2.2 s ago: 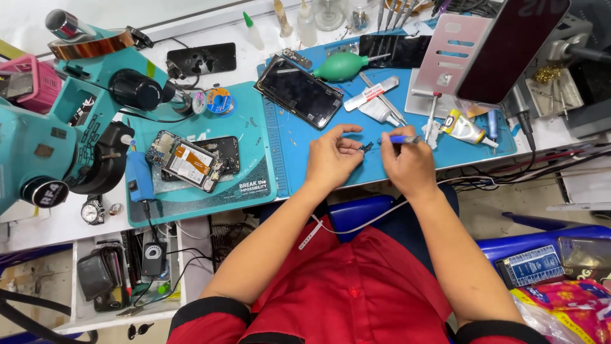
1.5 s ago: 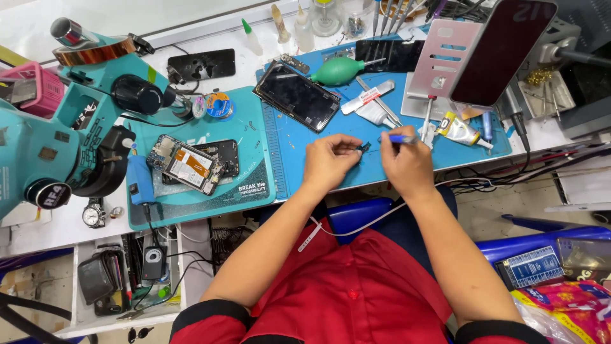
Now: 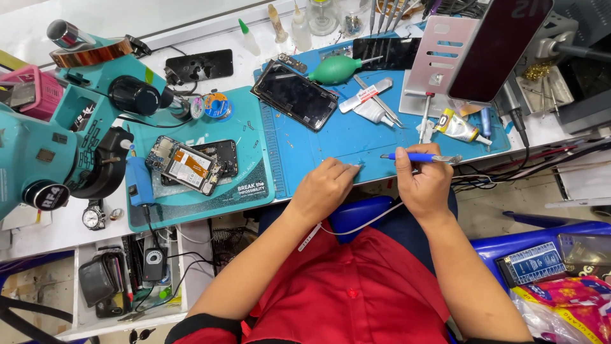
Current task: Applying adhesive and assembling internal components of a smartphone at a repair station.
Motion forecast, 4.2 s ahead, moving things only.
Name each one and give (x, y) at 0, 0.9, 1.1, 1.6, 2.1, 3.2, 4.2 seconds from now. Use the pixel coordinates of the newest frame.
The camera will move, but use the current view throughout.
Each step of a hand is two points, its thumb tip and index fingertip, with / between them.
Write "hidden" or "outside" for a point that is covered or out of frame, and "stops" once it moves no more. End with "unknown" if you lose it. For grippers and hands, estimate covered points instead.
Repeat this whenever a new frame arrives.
blue-handled scraper tool: (420, 157) (385, 146) (393, 152) (382, 153) (414, 144) (387, 160) (389, 144)
left hand: (351, 173)/(355, 169) (353, 167)/(355, 163) (350, 160)/(354, 157) (348, 156)/(349, 142) (363, 174)/(367, 173) (360, 173)/(356, 158) (361, 169)/(364, 163)
right hand: (403, 148)/(409, 157) (369, 140)/(378, 149) (378, 146)/(386, 154) (365, 147)/(376, 158) (397, 137)/(408, 146) (368, 160)/(377, 160) (371, 144)/(383, 151)

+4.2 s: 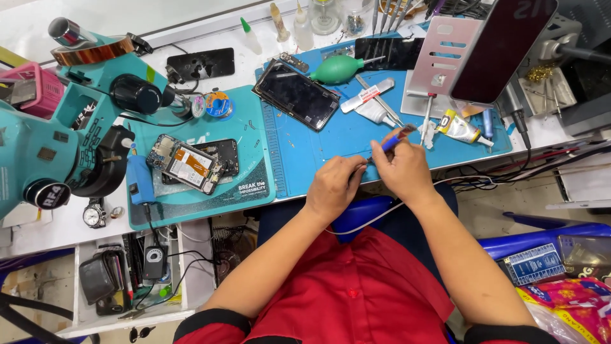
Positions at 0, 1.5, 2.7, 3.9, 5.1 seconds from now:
blue-handled scraper tool: (390, 143) (409, 148) (388, 145) (380, 147) (380, 147)
small phone circuit board: (364, 163) (367, 163) (366, 155) (372, 155) (376, 153)
left hand: (362, 168)/(365, 162) (363, 166)/(368, 151) (357, 157)/(337, 131) (365, 157)/(347, 130) (370, 161)/(355, 142)
right hand: (373, 143)/(384, 150) (393, 147)/(397, 153) (384, 153)/(401, 149) (380, 148)/(379, 147) (384, 149)/(385, 142)

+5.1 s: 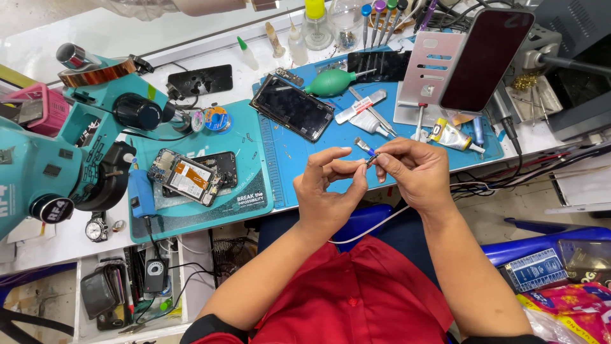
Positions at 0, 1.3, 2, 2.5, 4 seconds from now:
blue-handled scraper tool: (375, 155) (375, 155) (415, 150) (401, 147) (393, 154)
small phone circuit board: (370, 161) (369, 159) (344, 149) (352, 157) (344, 152)
left hand: (364, 169)/(349, 150) (362, 168)/(349, 150) (337, 150)/(318, 135) (347, 161)/(328, 141) (339, 152)/(316, 139)
right hand: (379, 157)/(379, 150) (376, 154)/(375, 149) (399, 153)/(409, 144) (388, 140)/(396, 143) (374, 151)/(387, 147)

